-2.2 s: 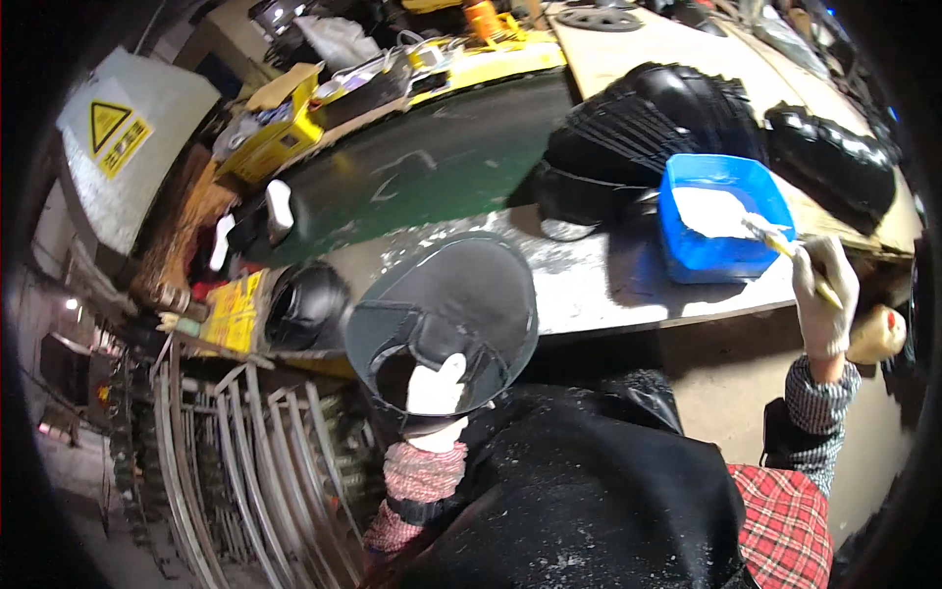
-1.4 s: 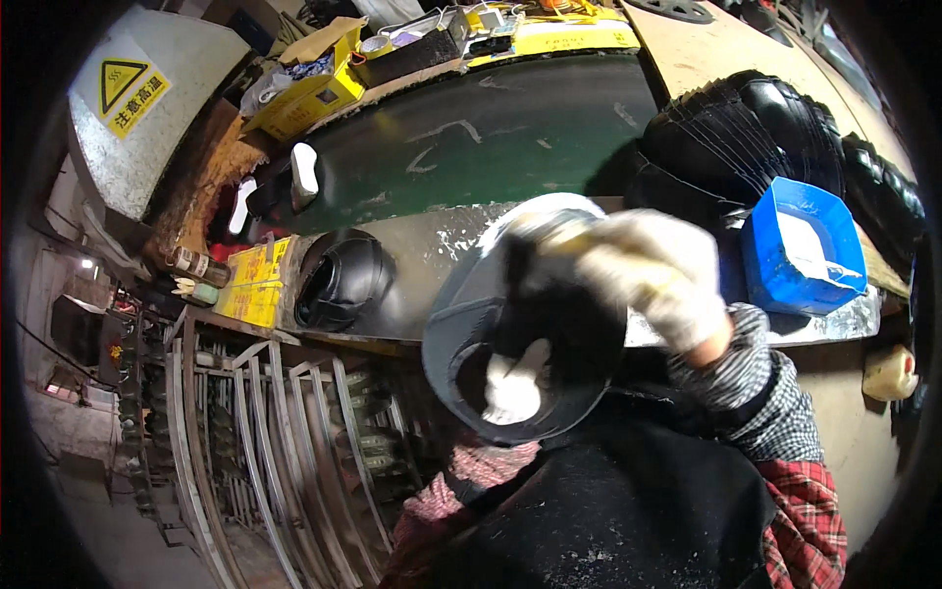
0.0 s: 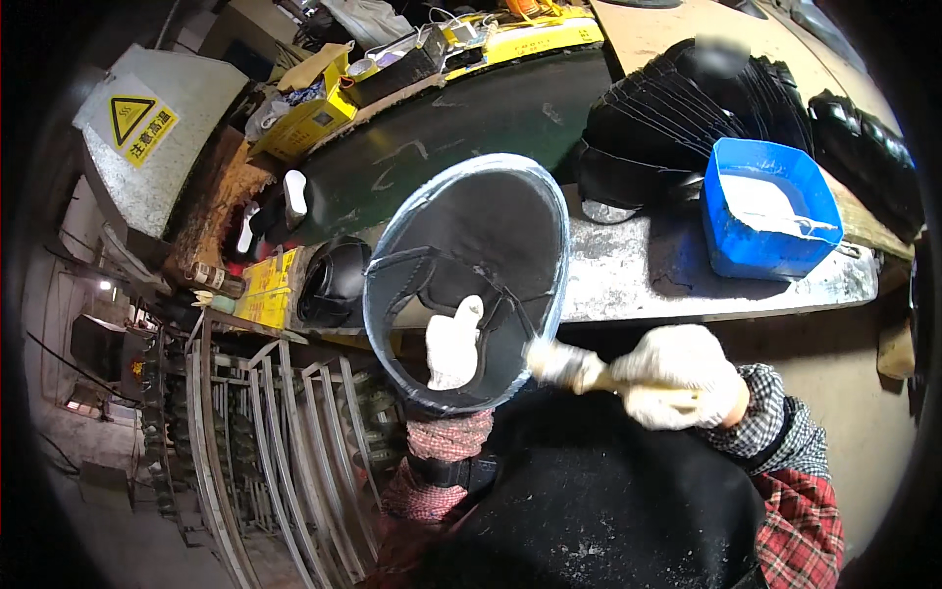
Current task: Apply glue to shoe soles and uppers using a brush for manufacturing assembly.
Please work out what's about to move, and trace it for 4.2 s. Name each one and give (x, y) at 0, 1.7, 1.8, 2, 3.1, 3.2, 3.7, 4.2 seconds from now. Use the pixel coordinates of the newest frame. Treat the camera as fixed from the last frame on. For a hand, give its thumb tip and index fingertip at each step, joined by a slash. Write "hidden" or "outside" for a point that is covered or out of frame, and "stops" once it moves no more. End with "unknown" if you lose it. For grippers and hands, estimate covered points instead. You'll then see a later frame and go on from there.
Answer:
wooden-handled glue brush: (596, 374) (502, 351) (509, 352) (551, 250) (480, 309) (501, 242) (461, 374) (536, 372)
black shoe upper: (468, 283) (296, 203) stops
green shoe last with white sole: hidden outside outside (384, 469) (476, 347) (484, 348) (492, 337) (492, 336)
left hand: (494, 308)/(503, 303) outside/(382, 588) outside/(379, 583) (393, 508)/(411, 468) (433, 377)/(482, 361) (442, 381)/(492, 362) (448, 371)/(490, 352) (474, 365)/(484, 343)
right hand: (624, 405)/(615, 377) (523, 343)/(526, 329) (526, 344)/(529, 331) (585, 258)/(576, 232) (508, 313)/(501, 287) (500, 254)/(503, 247) (466, 367)/(475, 352) (558, 397)/(549, 373)

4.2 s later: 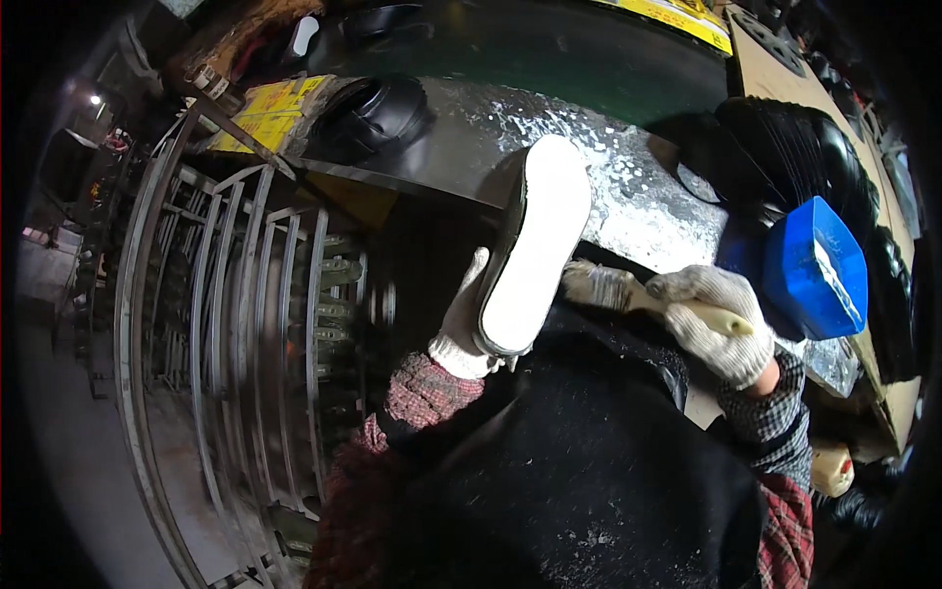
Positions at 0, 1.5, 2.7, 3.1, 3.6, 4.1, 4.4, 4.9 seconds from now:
wooden-handled glue brush: (640, 297) (857, 237) (721, 166) (593, 297) (777, 213) (697, 268) (683, 262) (538, 292)
black shoe upper: (371, 116) (254, 91) (532, 204) (576, 178) (546, 173) (508, 97) (462, 19) (462, 19)
green shoe last with white sole: (533, 244) (389, 22) stops
left hand: (504, 265)/(536, 246) (264, 95)/(254, 82) (543, 225)/(539, 187) (533, 195)/(538, 189) (572, 203)/(590, 192) (522, 102)/(524, 101) (465, 93)/(474, 88) (274, 511)/(273, 513)
right hand: (659, 332)/(648, 304) (851, 279)/(851, 263) (731, 198)/(713, 192) (638, 297)/(625, 258) (779, 244)/(770, 226) (709, 297)/(709, 267) (701, 281)/(698, 265) (556, 306)/(560, 283)

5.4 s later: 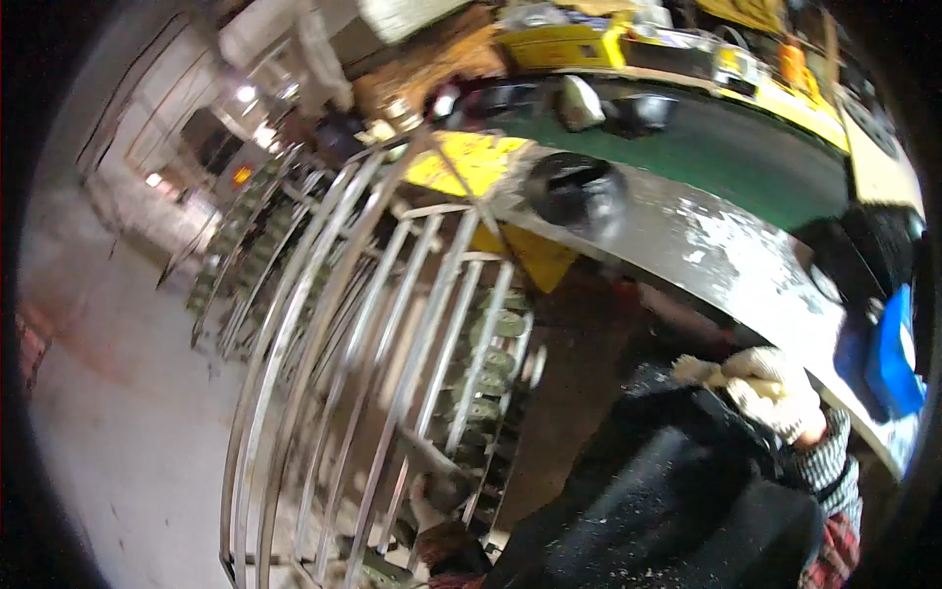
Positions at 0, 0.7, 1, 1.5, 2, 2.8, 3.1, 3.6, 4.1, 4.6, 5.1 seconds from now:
wooden-handled glue brush: (724, 378) hidden (905, 355) (761, 339) (765, 290) (764, 283) (783, 239) (808, 323) hidden hidden (819, 327)
black shoe upper: (575, 193) (575, 193) (575, 193) (575, 193) (575, 193) (575, 193) (575, 193) (575, 193) (557, 175) (710, 282) (688, 279)
green shoe last with white sole: (434, 468) (795, 332) (756, 310) (713, 311) (721, 307) (698, 313) (714, 309) (714, 139) (711, 112) stops
left hand: (419, 474)/(438, 460) (700, 310)/(733, 324) (646, 321)/(695, 370) (641, 337)/(694, 365) (656, 323)/(702, 329) (629, 342)/(672, 346) (632, 337)/(672, 340) (622, 194)/(620, 183) (548, 177)/(550, 171) (707, 317)/(710, 315) (701, 312)/(699, 310)

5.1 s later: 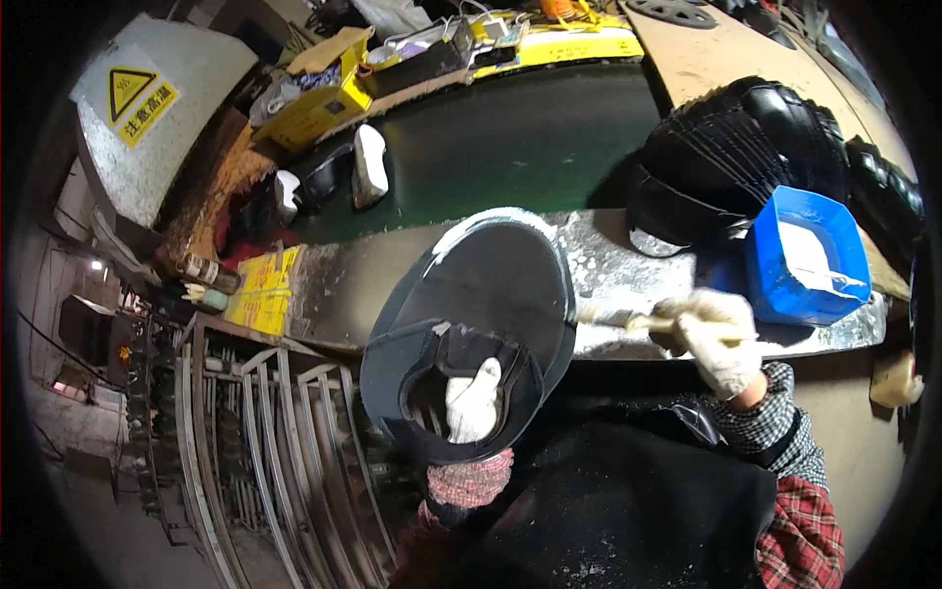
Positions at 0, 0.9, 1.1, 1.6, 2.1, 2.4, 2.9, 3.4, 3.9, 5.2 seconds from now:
wooden-handled glue brush: (645, 322) (736, 323) (717, 293) (660, 257) (660, 302) (586, 346) (482, 440) (663, 296) (833, 255) (528, 429)
black shoe upper: (471, 336) (511, 312) (509, 322) (515, 365) (367, 182) stops
green shoe last with white sole: hidden hidden hidden hidden hidden hidden hidden (390, 498) (539, 376) (477, 377)
left hand: (495, 369)/(497, 362) (549, 361)/(546, 336) (534, 353)/(549, 343) (540, 379)/(533, 335) (411, 230)/(415, 216) (358, 502)/(356, 502) outside (388, 516)/(416, 486) (468, 410)/(527, 359) (452, 398)/(502, 375)
right hand: (679, 296)/(660, 281) (720, 314)/(711, 306) (729, 337)/(725, 311) (671, 313)/(664, 260) (678, 321)/(679, 296) (621, 353)/(614, 325) (512, 457)/(505, 426) (692, 320)/(686, 283) (844, 234)/(843, 241) (522, 412)/(519, 402)

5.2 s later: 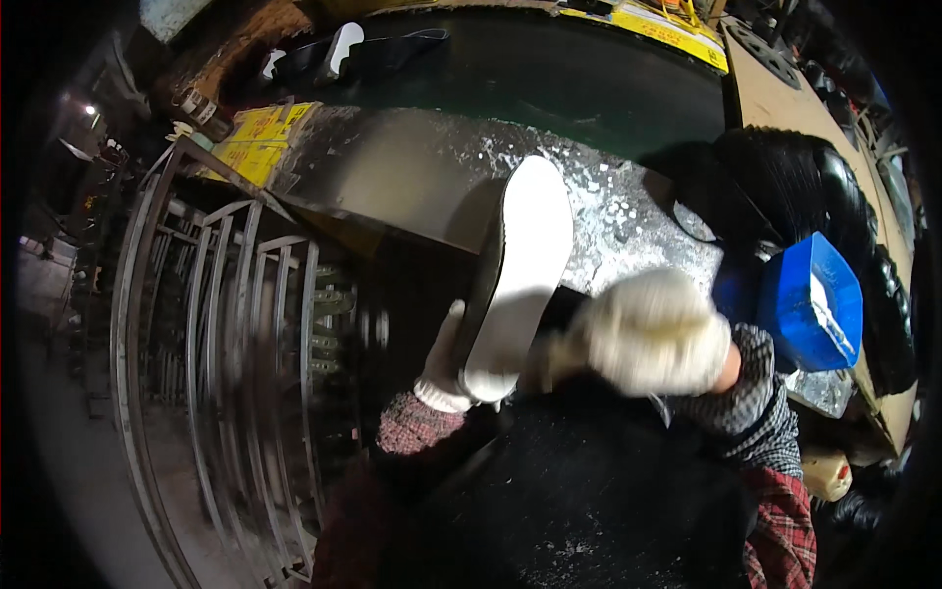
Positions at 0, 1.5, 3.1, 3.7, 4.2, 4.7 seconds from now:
wooden-handled glue brush: (581, 346) (803, 302) (845, 363) (677, 235) (570, 330) (770, 340)
black shoe upper: (692, 194) (692, 194) (449, 148) (481, 240) (597, 195) (566, 180)
green shoe last with white sole: (517, 277) (420, 27) stops
left hand: (449, 298)/(514, 292) (446, 118)/(464, 123) (440, 150)/(445, 137) (510, 272)/(515, 233) (565, 250)/(584, 234) (579, 230)/(582, 200)
right hand: (585, 324)/(579, 314) (795, 357)/(811, 328) (857, 380)/(855, 378) (703, 247)/(687, 232) (612, 371)/(602, 311) (756, 325)/(753, 310)

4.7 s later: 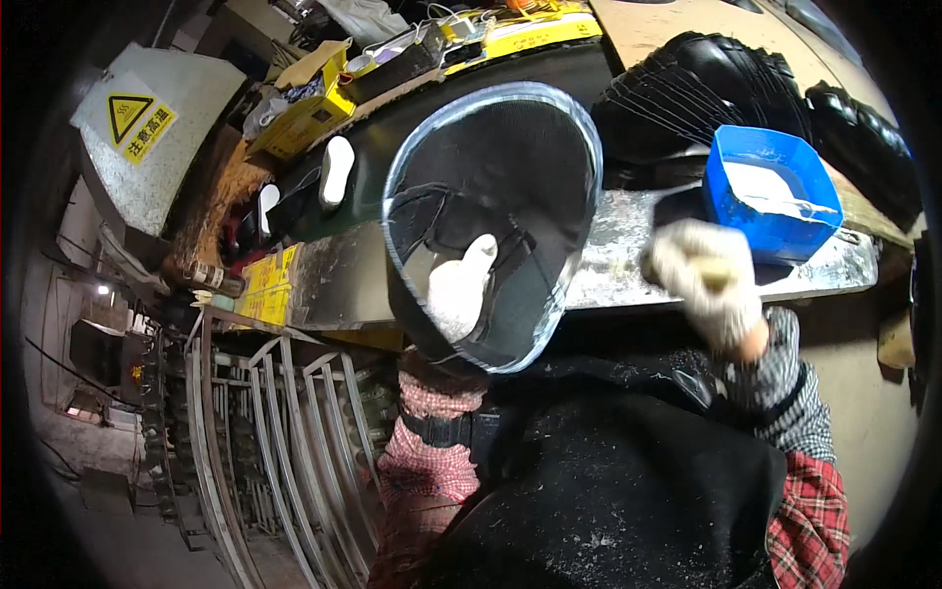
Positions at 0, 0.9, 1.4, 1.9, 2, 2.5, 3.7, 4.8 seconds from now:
wooden-handled glue brush: (692, 268) (632, 269) (636, 252) (558, 185) (560, 178) (584, 195) (825, 207) (477, 288)
black shoe upper: (493, 225) (435, 259) (356, 178) stops
green shoe last with white sole: hidden hidden hidden hidden hidden (404, 384) (469, 334) (501, 327)
left hand: (499, 265)/(493, 240) (436, 274)/(447, 264) (424, 265)/(454, 255) (381, 376)/(389, 375) (372, 363)/(377, 368) (402, 395)/(407, 386) (429, 373)/(497, 384) (457, 362)/(490, 342)
right hand: (662, 264)/(660, 251) (649, 296)/(645, 261) (663, 256)/(662, 240) (575, 187)/(576, 169) (570, 176)/(571, 160) (595, 194)/(596, 176) (834, 198)/(825, 196) (484, 315)/(493, 309)

